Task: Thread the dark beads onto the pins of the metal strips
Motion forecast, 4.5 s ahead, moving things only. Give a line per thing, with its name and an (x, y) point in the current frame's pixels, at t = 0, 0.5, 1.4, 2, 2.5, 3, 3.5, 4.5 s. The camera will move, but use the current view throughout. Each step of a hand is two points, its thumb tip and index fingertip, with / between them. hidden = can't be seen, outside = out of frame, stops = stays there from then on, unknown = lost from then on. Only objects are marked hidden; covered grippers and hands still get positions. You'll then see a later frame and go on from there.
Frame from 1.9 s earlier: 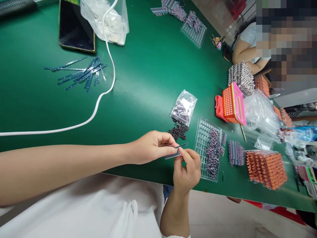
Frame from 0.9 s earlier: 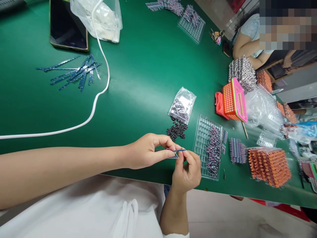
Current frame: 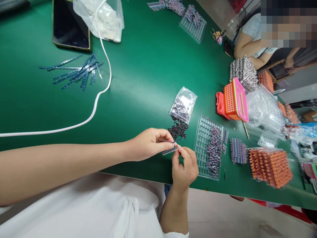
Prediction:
panel of joined metal strips: (169, 150) (168, 151) (170, 154) (171, 154) (170, 154) (170, 155) (167, 159) (167, 160)
left hand: (176, 146)/(173, 147) (176, 145)/(172, 145) (177, 149)/(174, 150) (176, 149)/(174, 150) (176, 149)/(174, 150) (176, 150)/(174, 151) (176, 153)/(175, 152) (175, 153)/(172, 155)
right hand: (178, 150)/(177, 147) (178, 151)/(178, 149) (181, 153)/(179, 153) (181, 153)/(179, 153) (180, 153)/(179, 153) (179, 153)/(179, 154) (180, 154)/(179, 154) (179, 155)/(178, 156)

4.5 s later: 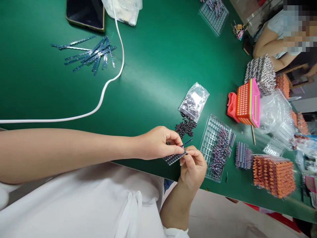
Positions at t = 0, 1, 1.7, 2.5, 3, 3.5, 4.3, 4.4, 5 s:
panel of joined metal strips: (174, 158) (175, 156) (172, 160) (171, 161) (171, 160) (170, 161) (174, 153) (174, 155) (177, 147)
thin shiny blue strip: (187, 142) (187, 143) (185, 147) (184, 148) (184, 148) (184, 148) (186, 147) (186, 149) hidden
narrow metal strip with bead: hidden hidden hidden hidden hidden hidden (175, 155) (175, 157) (229, 161)
left hand: (184, 152)/(180, 153) (183, 152)/(180, 153) (181, 155)/(176, 157) (179, 155)/(174, 160) (178, 154)/(173, 160) (179, 155)/(174, 160) (182, 151)/(177, 155) (182, 153)/(176, 158) (185, 143)/(177, 146)
right hand: (186, 154)/(185, 155) (185, 154)/(184, 154) (181, 156)/(182, 155) (180, 158)/(181, 157) (179, 157)/(180, 156) (179, 157)/(180, 156) (184, 154)/(183, 153) (184, 156)/(182, 154) (233, 159)/(231, 158)

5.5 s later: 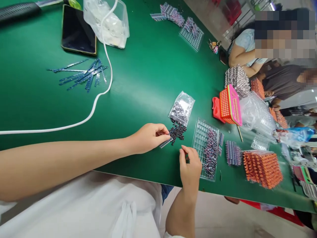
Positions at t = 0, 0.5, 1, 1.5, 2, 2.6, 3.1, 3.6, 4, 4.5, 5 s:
panel of joined metal strips: (165, 143) (166, 143) (166, 143) (166, 144) (167, 147) (173, 157) (171, 156) (172, 159) (172, 158) (172, 154) (172, 155)
left hand: (173, 137)/(168, 140) (172, 137)/(168, 140) (171, 138)/(168, 140) (171, 138)/(168, 141) (172, 143)/(170, 145) (177, 154)/(175, 153) (176, 152)/(174, 152) (175, 154)/(174, 154) (175, 154)/(175, 155) (175, 150)/(174, 151) (175, 150)/(174, 151)
right hand: (183, 152)/(181, 146) (182, 152)/(178, 144) (181, 154)/(179, 149) (177, 150)/(176, 149) (178, 149)/(175, 151) (180, 154)/(181, 152) (178, 155)/(178, 151) (179, 155)/(181, 152) (179, 154)/(180, 151) (180, 154)/(179, 153) (180, 153)/(179, 153)

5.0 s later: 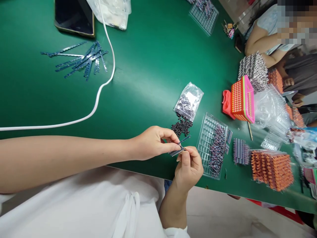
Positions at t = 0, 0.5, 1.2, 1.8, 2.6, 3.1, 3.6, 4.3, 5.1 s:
panel of joined metal strips: (177, 152) (175, 153) (171, 157) (168, 160) (167, 162) (168, 157) (170, 154) (168, 155) (172, 154)
thin shiny blue strip: (185, 139) (185, 141) (183, 141) (182, 146) (180, 150) (181, 144) (180, 139) (179, 137) (185, 141)
small dark bead: (184, 149) (183, 149) (180, 153) (177, 157) (175, 160) (176, 154) hidden hidden hidden
left hand: (180, 148)/(179, 149) (180, 148)/(178, 149) (177, 151)/(174, 153) (175, 154)/(170, 157) (176, 157)/(170, 162) (176, 153)/(171, 155) (179, 148)/(174, 149) (177, 149)/(173, 148) (179, 149)/(177, 151)
right hand: (185, 151)/(184, 151) (184, 151)/(183, 151) (181, 153)/(179, 153) (177, 156)/(177, 155) (175, 159)/(176, 157) (177, 154)/(177, 153) (184, 150)/(181, 147) (183, 150)/(178, 149) (181, 152)/(181, 150)

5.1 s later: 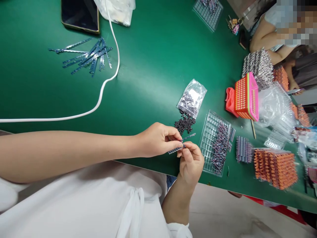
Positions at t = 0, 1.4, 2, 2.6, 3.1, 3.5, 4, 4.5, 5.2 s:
panel of joined metal strips: (175, 149) (176, 137) (175, 134) (174, 135) (174, 135) (174, 135) (175, 135) (182, 151) (181, 151)
thin shiny blue strip: (189, 137) hidden hidden hidden hidden hidden hidden (191, 145) (191, 143)
narrow metal strip with bead: (177, 151) (227, 150) hidden hidden hidden hidden hidden hidden hidden
left hand: (182, 145)/(180, 147) (183, 132)/(177, 133) (182, 129)/(177, 131) (180, 129)/(176, 131) (180, 130)/(177, 132) (180, 130)/(177, 131) (180, 131)/(177, 133) (185, 149)/(184, 149) (185, 148)/(184, 148)
right hand: (184, 148)/(184, 146) (227, 154)/(227, 153) (194, 143)/(190, 132) (189, 145)/(185, 137) (189, 144)/(187, 138) (188, 143)/(186, 138) (187, 138)/(185, 138) (191, 145)/(188, 148) (188, 149)/(190, 146)

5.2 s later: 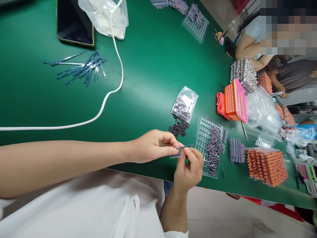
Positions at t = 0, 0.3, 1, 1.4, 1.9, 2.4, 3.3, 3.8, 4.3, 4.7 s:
thin shiny blue strip: (184, 147) (184, 142) (184, 148) (184, 153) (185, 144) (184, 141) (183, 140) stops
left hand: (179, 151)/(178, 152) (179, 150)/(177, 149) (178, 153)/(177, 152) (177, 156)/(178, 156) (179, 149)/(177, 150) (178, 148)/(176, 149) (176, 149)/(174, 150) (175, 149)/(175, 149) (174, 149)/(172, 151) (174, 150)/(171, 153)
right hand: (182, 152)/(183, 149) (181, 153)/(182, 150) (181, 151)/(183, 150) (183, 153)/(185, 152) (181, 154)/(182, 154) (181, 153)/(180, 153) stops

